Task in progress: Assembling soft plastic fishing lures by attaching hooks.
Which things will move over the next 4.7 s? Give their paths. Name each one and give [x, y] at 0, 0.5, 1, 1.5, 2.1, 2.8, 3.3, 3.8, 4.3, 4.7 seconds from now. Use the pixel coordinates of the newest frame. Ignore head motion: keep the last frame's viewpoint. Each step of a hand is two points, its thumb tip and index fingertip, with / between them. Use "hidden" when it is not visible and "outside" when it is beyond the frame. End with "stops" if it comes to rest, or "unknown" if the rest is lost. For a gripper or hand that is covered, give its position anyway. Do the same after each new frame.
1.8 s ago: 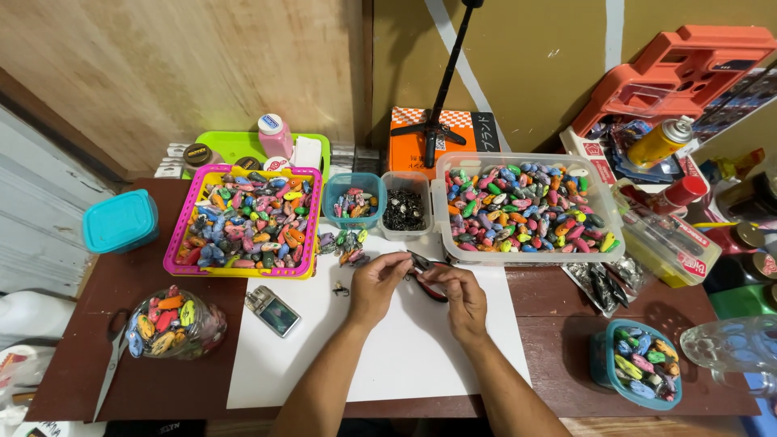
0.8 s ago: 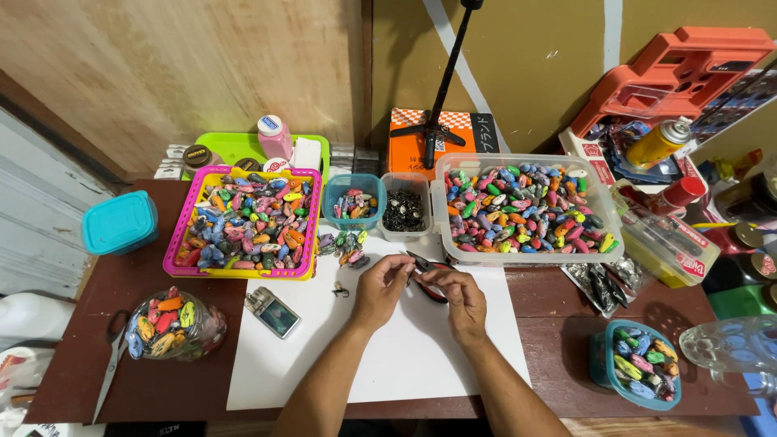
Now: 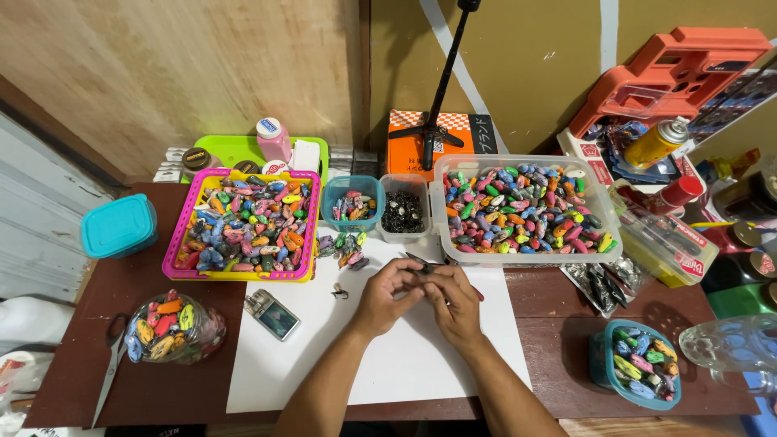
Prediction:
pink soft plastic lure: hidden hidden hidden hidden hidden hidden [375, 298] [375, 298] [393, 275] [421, 276]
metal fishing hook with small spinner: [421, 278] [421, 275] [417, 274] [419, 277] [422, 277] [433, 282] [442, 304] hidden hidden hidden
left hand: [424, 293]/[422, 267] [421, 279]/[419, 271] [413, 269]/[414, 271] [415, 278]/[412, 282] [420, 280]/[420, 279] [400, 267]/[399, 269] [384, 265]/[394, 262] [378, 278]/[379, 268] [394, 273]/[400, 268] [414, 278]/[415, 269]
right hand: [430, 282]/[419, 277] [426, 279]/[422, 272] [424, 278]/[425, 273] [420, 284]/[421, 279] [426, 281]/[425, 273] [431, 285]/[436, 283] [454, 270]/[448, 270] [438, 280]/[430, 275] [431, 281]/[430, 268] [420, 281]/[418, 267]

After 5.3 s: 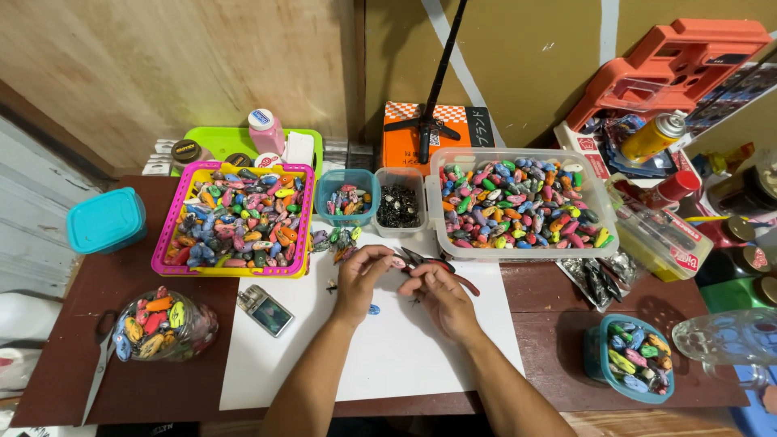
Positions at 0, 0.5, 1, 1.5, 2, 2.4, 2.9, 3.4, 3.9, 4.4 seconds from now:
pink soft plastic lure: [397, 262] [404, 268] [410, 269] [417, 273] [415, 278] [412, 280] [414, 280] [422, 279] [422, 279] [419, 270]
left hand: [390, 256]/[393, 253] [404, 263]/[406, 258] [408, 267]/[410, 260] [411, 272]/[414, 263] [414, 274]/[417, 270] [411, 269]/[414, 274] [414, 270]/[416, 276] [421, 276]/[423, 273] [422, 278]/[427, 271] [420, 272]/[417, 264]
right hand: [429, 274]/[412, 269] [431, 273]/[441, 254] [430, 276]/[431, 266] [417, 272]/[414, 264] [421, 274]/[415, 280] [418, 277]/[417, 285] [422, 279]/[422, 290] [426, 276]/[419, 282] [426, 275]/[424, 283] [423, 272]/[418, 269]

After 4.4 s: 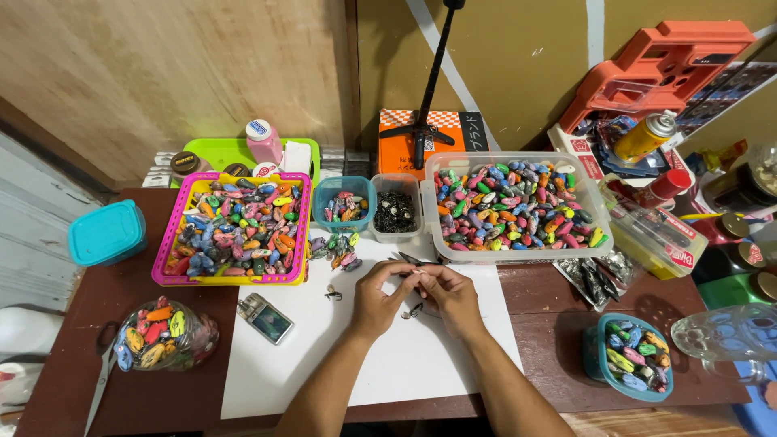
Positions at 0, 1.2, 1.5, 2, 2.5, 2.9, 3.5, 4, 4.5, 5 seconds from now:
left hand: [417, 276]/[414, 268] [412, 269]/[411, 267] [414, 270]/[413, 267] [410, 270]/[410, 269] stops

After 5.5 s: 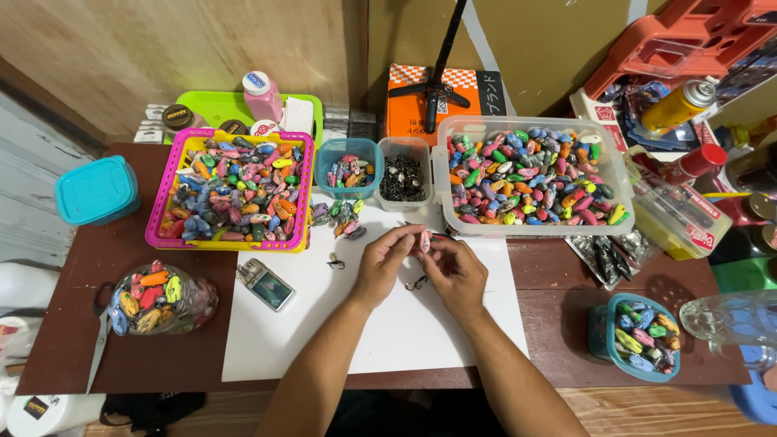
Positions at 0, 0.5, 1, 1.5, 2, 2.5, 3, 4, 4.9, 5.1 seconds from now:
pink soft plastic lure: [425, 242] [426, 241] [406, 228] [399, 230] [398, 230] [406, 235] [394, 230] [391, 232] [408, 239] [410, 241]
metal fishing hook with small spinner: [416, 283] [416, 283] [416, 283] [413, 287] [409, 240] [418, 244] [413, 246] hidden [424, 246] [426, 248]
left hand: [408, 236]/[423, 227] [422, 246]/[426, 228] [406, 234]/[406, 216] [398, 230]/[399, 220] [396, 230]/[399, 221] [419, 250]/[408, 221] [408, 243]/[396, 218] [407, 242]/[396, 220] [404, 234]/[409, 224] [407, 236]/[410, 228]
right hand: [422, 253]/[432, 246] [423, 253]/[433, 246] [415, 267]/[424, 258] [420, 294]/[416, 286] [413, 241]/[414, 238] [421, 239]/[419, 238] [418, 256]/[419, 248] [477, 236]/[480, 234] [434, 247]/[430, 241] [440, 252]/[436, 244]

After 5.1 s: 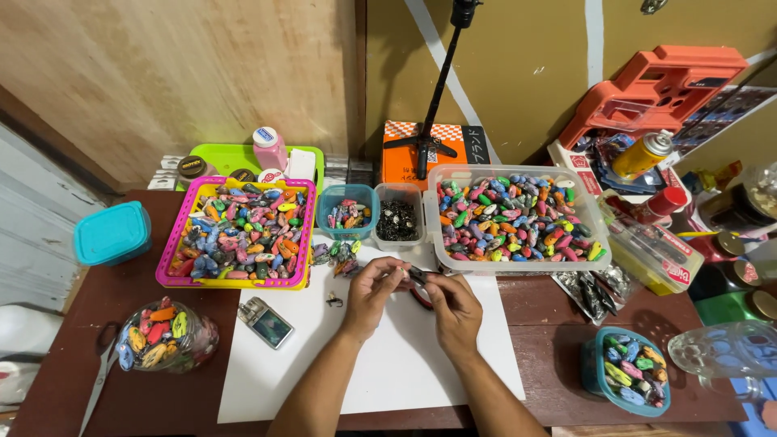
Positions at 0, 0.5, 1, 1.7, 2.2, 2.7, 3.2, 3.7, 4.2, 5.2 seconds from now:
pink soft plastic lure: [403, 274] [409, 276] [410, 261] [403, 267] [399, 264] [408, 274] [410, 277] [412, 279] [414, 282] [416, 285]
left hand: [400, 270]/[403, 263] [404, 268]/[408, 262] [401, 257]/[408, 250] [393, 260]/[403, 251] [388, 259]/[397, 249] [398, 268]/[409, 259] [401, 272]/[413, 264] [402, 272]/[413, 264] [405, 274]/[416, 268] [406, 280]/[412, 278]
right hand: [431, 284]/[427, 276] [441, 279]/[439, 273] [439, 278]/[437, 273] [427, 283]/[429, 276] [415, 290]/[417, 282] [410, 291]/[414, 283] [412, 292]/[414, 284] [417, 294]/[417, 287] [419, 293]/[419, 288] [412, 295]/[413, 291]

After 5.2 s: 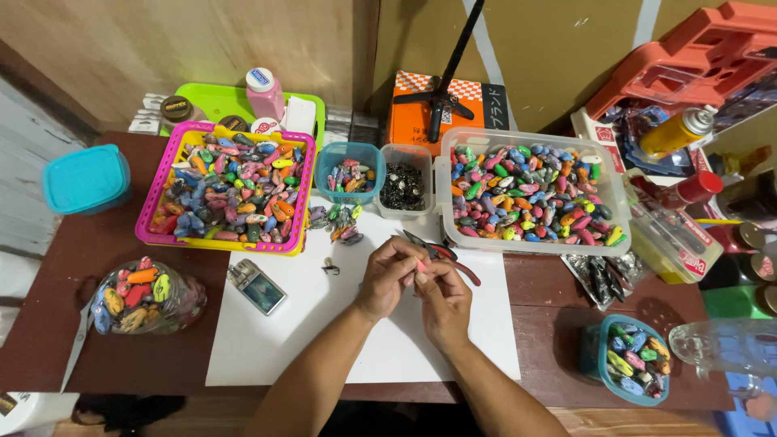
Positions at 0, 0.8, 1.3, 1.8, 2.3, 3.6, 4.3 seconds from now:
pink soft plastic lure: [424, 265] [413, 253] [416, 253] [399, 235] [403, 242] [408, 247] [422, 259]
metal fishing hook with small spinner: hidden hidden hidden [420, 288] [422, 273] [428, 290] hidden
left hand: [413, 259]/[419, 257] [429, 262]/[415, 241] [429, 258]/[416, 244] [392, 232]/[400, 220] [392, 236]/[405, 226] [402, 239]/[404, 231] [425, 251]/[427, 245]
right hand: [418, 275]/[420, 271] [409, 275]/[411, 270] [411, 270]/[411, 266] [421, 269]/[418, 260] [425, 271]/[426, 263] [432, 274]/[431, 266] [423, 265]/[428, 255]

